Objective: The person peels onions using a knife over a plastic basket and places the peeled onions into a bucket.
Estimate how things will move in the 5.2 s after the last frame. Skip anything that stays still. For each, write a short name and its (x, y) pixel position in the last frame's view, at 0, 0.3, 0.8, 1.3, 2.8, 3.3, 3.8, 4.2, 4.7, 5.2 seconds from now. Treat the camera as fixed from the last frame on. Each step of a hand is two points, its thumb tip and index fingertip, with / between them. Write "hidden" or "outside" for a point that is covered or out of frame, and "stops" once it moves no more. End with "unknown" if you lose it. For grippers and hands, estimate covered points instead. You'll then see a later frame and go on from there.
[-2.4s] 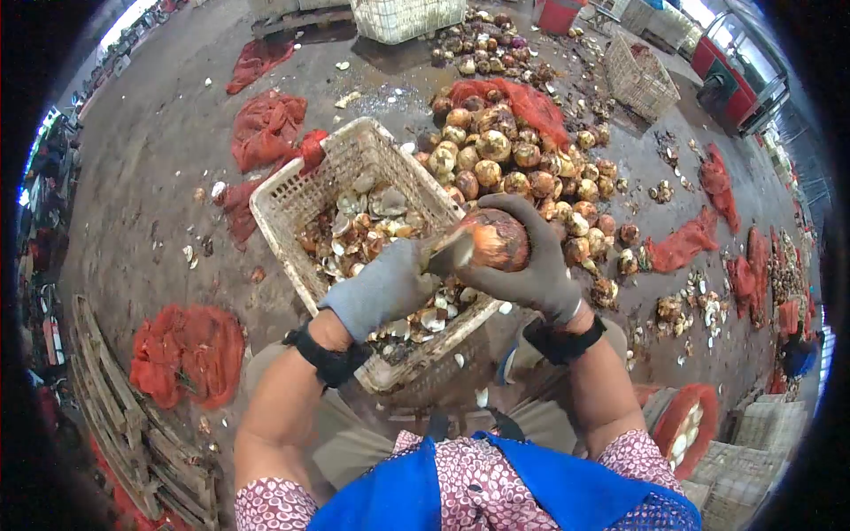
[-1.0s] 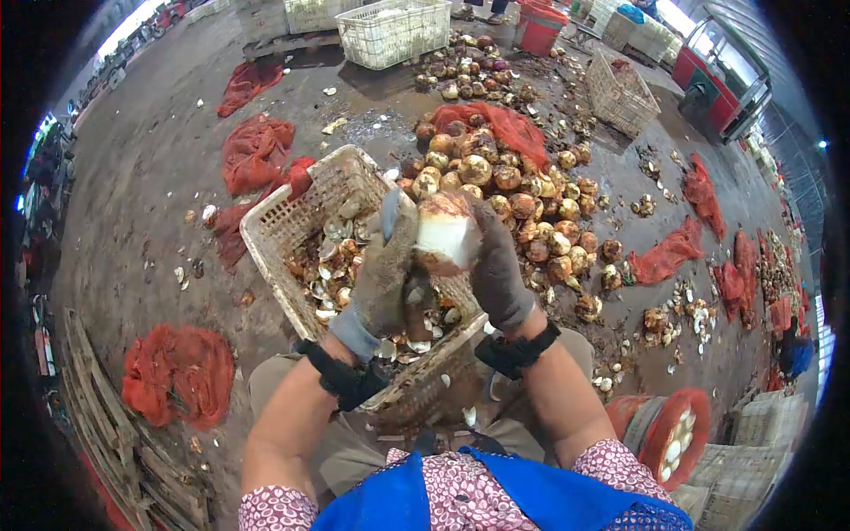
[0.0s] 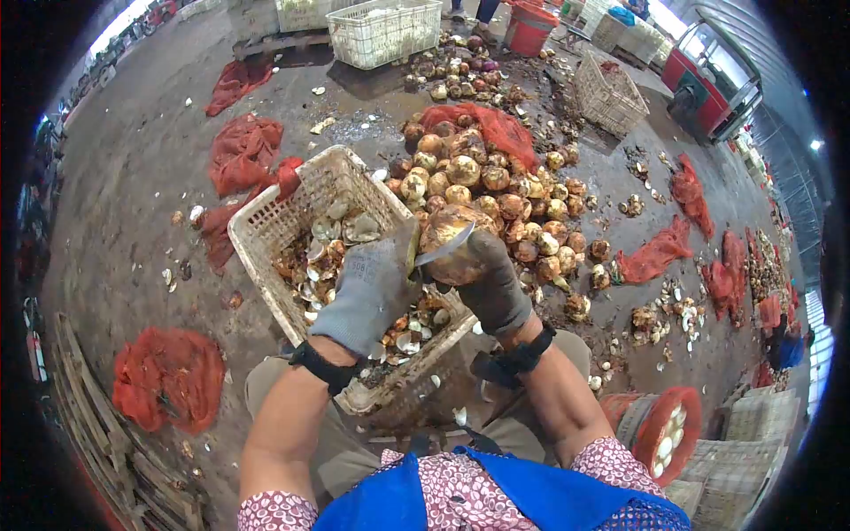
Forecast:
curved knife: (444, 248) (432, 260) (346, 244) (343, 231) (397, 265) (392, 236) (377, 216) (376, 225) (391, 249) (362, 229)
large reddish-brown onion: (456, 244) (446, 263) (419, 287) (407, 248) (435, 257) (425, 271) (431, 244) (423, 279) (420, 272) (398, 271)
left hand: (413, 275)/(408, 217) (396, 273)/(398, 216) (361, 258)/(350, 224) (371, 238)/(386, 240) (416, 288)/(422, 300) (406, 257)/(411, 235) (399, 221)/(401, 207) (396, 250)/(406, 245) (400, 282)/(413, 256) (380, 262)/(389, 245)
right hand: (476, 236)/(441, 219) (440, 267)/(432, 239) (444, 277)/(402, 251) (389, 265)/(398, 217) (431, 278)/(437, 223) (417, 291)/(405, 250) (420, 245)/(418, 226) (412, 288)/(404, 253) (413, 289)/(402, 246) (390, 290)/(382, 248)

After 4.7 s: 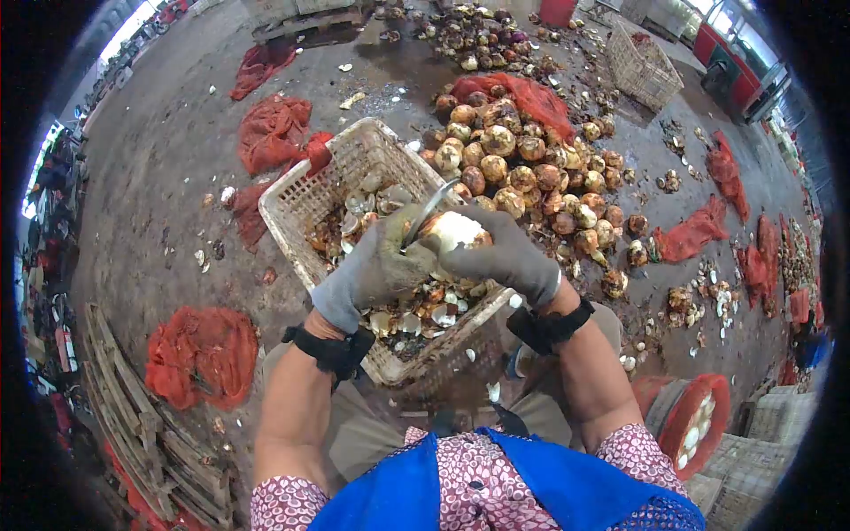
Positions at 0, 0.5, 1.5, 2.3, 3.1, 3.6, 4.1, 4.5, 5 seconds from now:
curved knife: (424, 216) (394, 197) (323, 168) (389, 182) (422, 195) (303, 163) (412, 222) (410, 223) (349, 181)
large reddish-brown onion: (454, 240) (432, 239) (460, 210) (444, 201) (445, 205) (465, 207) (440, 241) (446, 243) (449, 225)
left hand: (433, 251)/(447, 224) (413, 230)/(423, 214) (363, 237)/(361, 224) (411, 189)/(421, 183) (412, 193)/(406, 184) (342, 161)/(362, 170) (424, 240)/(434, 209) (423, 232)/(427, 197) (396, 184)/(412, 186)
right hand: (447, 257)/(435, 214) (423, 259)/(415, 217) (496, 197)/(451, 176) (433, 222)/(439, 173) (440, 220)/(450, 179) (500, 201)/(449, 174) (433, 272)/(429, 210) (430, 269)/(436, 214) (460, 201)/(435, 198)

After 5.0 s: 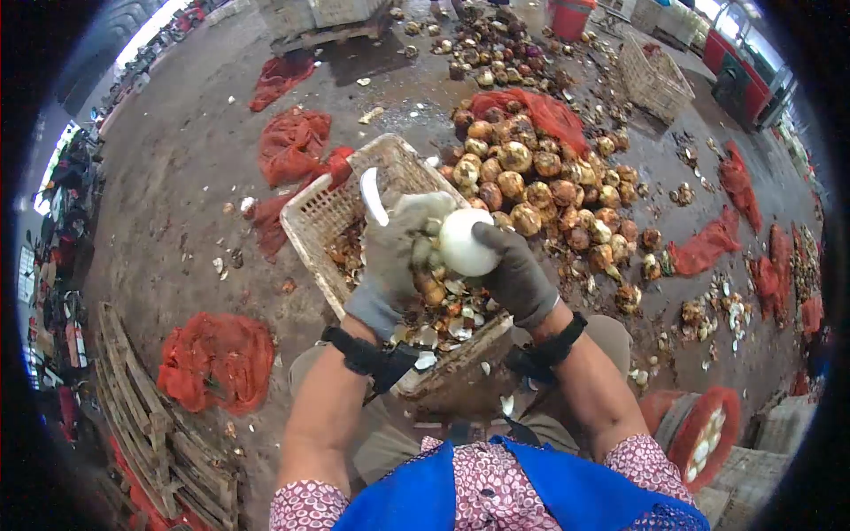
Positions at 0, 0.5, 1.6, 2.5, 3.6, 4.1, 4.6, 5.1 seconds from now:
curved knife: (373, 198) (456, 227) (477, 244) (475, 241) (429, 207) (418, 281) (455, 298) (448, 304)
large reddish-brown onion: (469, 242) (488, 224) (484, 229) (491, 229) (521, 223) (740, 321) (705, 464) (705, 464)
left hand: (419, 202)/(433, 204) (493, 237)/(464, 176) (433, 260)/(435, 196) (443, 255)/(440, 182) (455, 246)/(463, 238) (415, 296)/(400, 286) (447, 310)/(437, 287) (442, 310)/(441, 278)
right hand: (480, 220)/(455, 215) (539, 191)/(481, 191) (476, 248)/(472, 199) (531, 197)/(468, 198) (498, 238)/(510, 192) (770, 344)/(763, 307) (691, 355)/(701, 347) (594, 211)/(602, 212)

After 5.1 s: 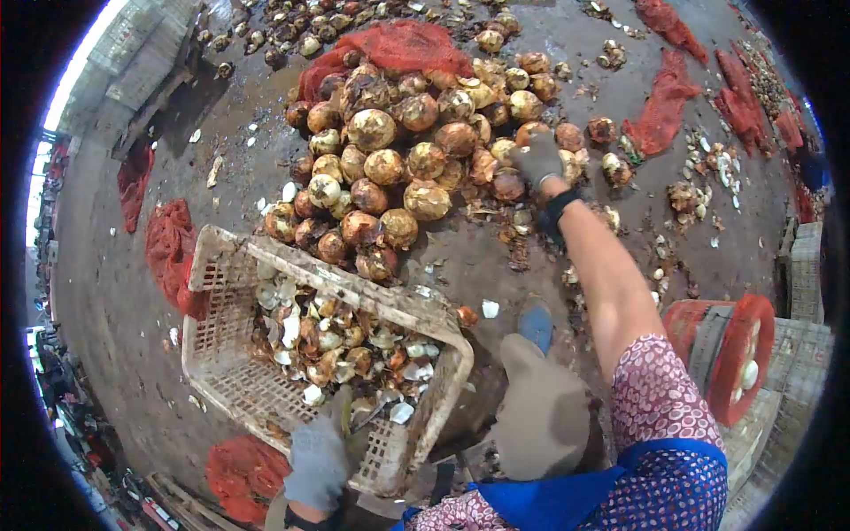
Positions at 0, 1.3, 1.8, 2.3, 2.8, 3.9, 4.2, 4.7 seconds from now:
curved knife: (365, 419) (230, 474) (301, 492) (322, 463) (312, 458) (325, 449) (330, 451) (321, 478)
pale yellow blotchy onion: (506, 153) (319, 361) (346, 352) (369, 338) (368, 327) (374, 389) (397, 400) (410, 410)
left hand: (362, 432)/(343, 391) (232, 494)/(227, 441) (289, 487)/(245, 467) (324, 482)/(289, 448) (305, 483)/(278, 458) (304, 450)/(258, 419) (304, 442)/(261, 415) (350, 509)/(352, 476)
right hand: (511, 144)/(523, 137) (281, 516)/(216, 433) outside/(207, 440) (315, 519)/(237, 428) (305, 484)/(238, 424) outside/(257, 467) outside/(284, 488) outside/(315, 479)

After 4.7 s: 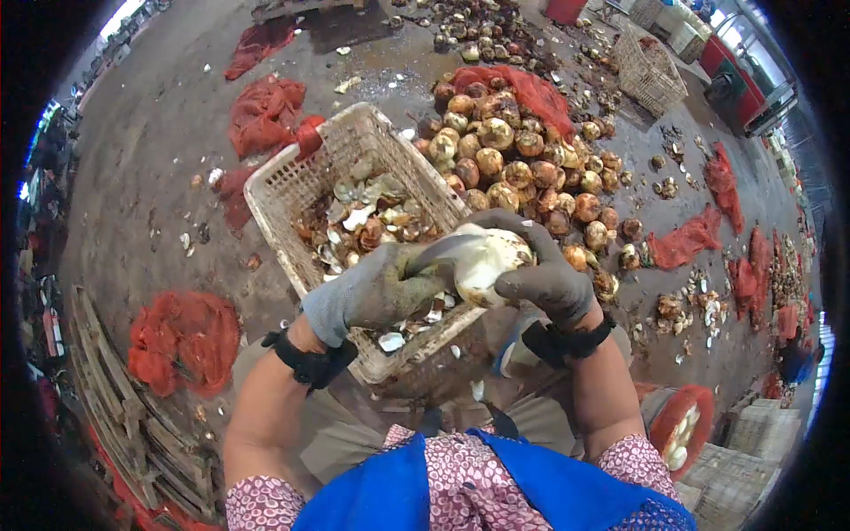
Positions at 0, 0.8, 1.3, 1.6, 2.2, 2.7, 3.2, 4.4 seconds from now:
curved knife: (440, 251) (377, 192) (389, 190) (388, 197) (454, 204) (457, 218) (421, 214) (357, 230)
pale yellow blotchy onion: (491, 265) (509, 209) (438, 196) (471, 211) (466, 214) (467, 213) (454, 237) (383, 256)
left hand: (443, 288)/(457, 266) (397, 199)/(382, 161) (433, 206)/(413, 159) (396, 187)/(396, 169) (441, 227)/(418, 169) (434, 241)/(419, 190) (420, 236)/(410, 181) (390, 274)/(382, 202)
right hand: (505, 290)/(469, 226) (547, 172)/(511, 164) (450, 203)/(442, 170) (481, 216)/(452, 189) (495, 196)/(449, 191) (503, 178)/(455, 176) (475, 210)/(432, 211) (390, 229)/(369, 240)

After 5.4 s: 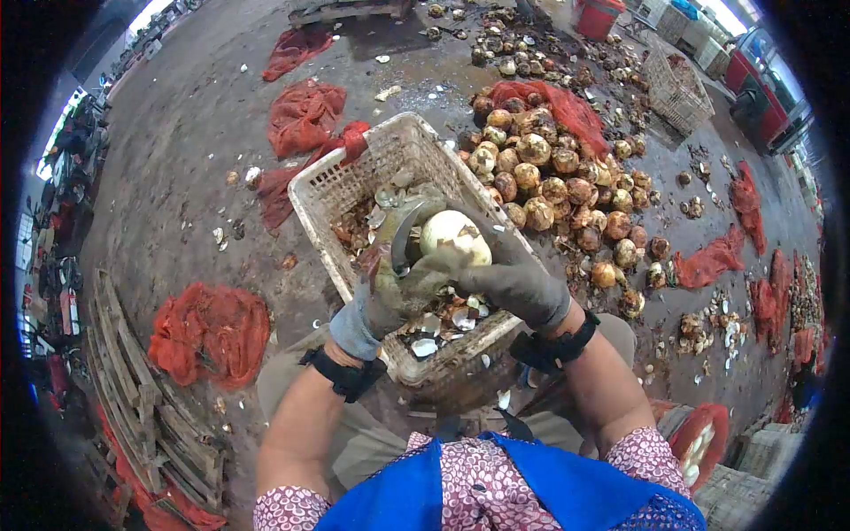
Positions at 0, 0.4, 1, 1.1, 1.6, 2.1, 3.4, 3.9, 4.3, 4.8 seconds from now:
curved knife: (402, 236) (394, 226) (416, 240) (397, 225) (402, 212) (415, 204) (449, 260) (426, 284) (477, 231) (424, 207)
pale yellow blotchy onion: (454, 243) (459, 241) (479, 254) (495, 244) (491, 264) (490, 265) hidden hidden hidden hidden
orange-skinned onion: (603, 275) (603, 275) (603, 275) (603, 275) (603, 275) (603, 275) (603, 275) (596, 273) (605, 237) (476, 244)
left hand: (448, 258)/(438, 213) (441, 246)/(437, 205) (413, 242)/(415, 233) (413, 238)/(415, 213) (391, 238)/(389, 213) (416, 235)/(405, 208) (441, 272)/(439, 255) (425, 292)/(420, 277) (496, 252)/(510, 224) (445, 244)/(449, 201)
right hand: (461, 272)/(443, 206) (451, 266)/(445, 199) (465, 268)/(458, 226) (474, 268)/(477, 215) (477, 294)/(479, 241) (474, 294)/(467, 246) (718, 398)/(726, 391) (592, 263)/(603, 272) (607, 250)/(608, 211) (460, 293)/(467, 185)

